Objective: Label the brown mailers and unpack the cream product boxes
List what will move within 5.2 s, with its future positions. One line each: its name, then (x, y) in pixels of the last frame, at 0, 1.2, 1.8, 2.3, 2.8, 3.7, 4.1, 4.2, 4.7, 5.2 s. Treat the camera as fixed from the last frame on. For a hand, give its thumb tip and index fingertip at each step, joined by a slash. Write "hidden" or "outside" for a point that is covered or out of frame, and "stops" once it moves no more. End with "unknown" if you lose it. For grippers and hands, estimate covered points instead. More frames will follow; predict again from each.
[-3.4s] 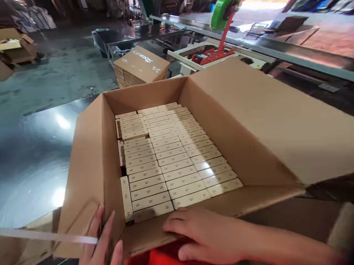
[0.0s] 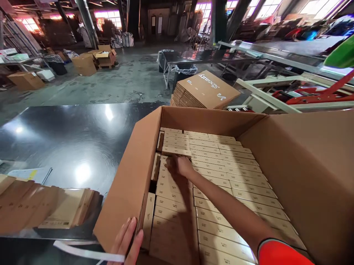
white plastic strap: (83, 252) (81, 254) (82, 256) (82, 255) (81, 256) (84, 255) (84, 260) (85, 258) (91, 259) (90, 260)
left hand: (132, 245)/(141, 231) (132, 261)/(142, 231) (132, 250)/(142, 232) (133, 259)/(142, 232) outside/(141, 232) (132, 259)/(139, 235) outside/(139, 236) (132, 264)/(139, 236) outside/(140, 235) outside/(141, 236)

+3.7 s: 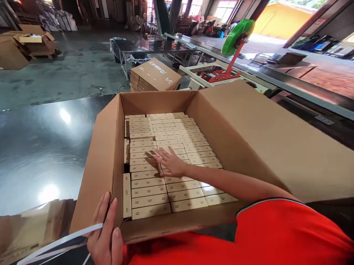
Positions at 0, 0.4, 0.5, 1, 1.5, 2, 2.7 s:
white plastic strap: (60, 241) (61, 243) (62, 242) (68, 238) (67, 239) (64, 241) (57, 247)
right hand: (159, 174)/(153, 155) (169, 167)/(166, 153) (169, 167)/(166, 153) (168, 205)/(157, 200) (168, 207)/(170, 210) (168, 204)/(152, 197) (155, 181)/(153, 178)

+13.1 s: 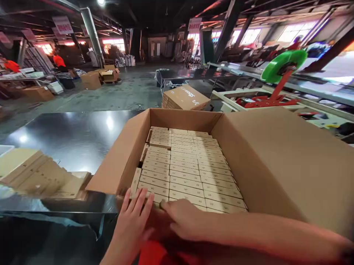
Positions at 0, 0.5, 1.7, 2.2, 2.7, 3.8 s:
left hand: (145, 221)/(150, 200) (148, 198)/(147, 186) (143, 184)/(145, 189) (153, 191)/(150, 192) (150, 192)/(144, 192) (149, 188)/(144, 189)
right hand: (171, 230)/(165, 217) (160, 154)/(160, 153) (155, 152)/(157, 151) (154, 150)/(157, 151) (152, 150)/(157, 151) (149, 146)/(156, 151)

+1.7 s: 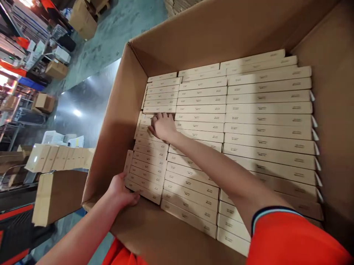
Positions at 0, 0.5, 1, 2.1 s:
row of cream product boxes: (149, 158) (150, 157) (151, 160) (146, 164)
left hand: (130, 172)/(133, 176) (137, 184)/(138, 181) (141, 178)/(135, 177) (130, 183)/(129, 180)
right hand: (147, 125)/(155, 121) (146, 124)/(154, 121) (144, 124)/(155, 121) (136, 120)/(152, 123)

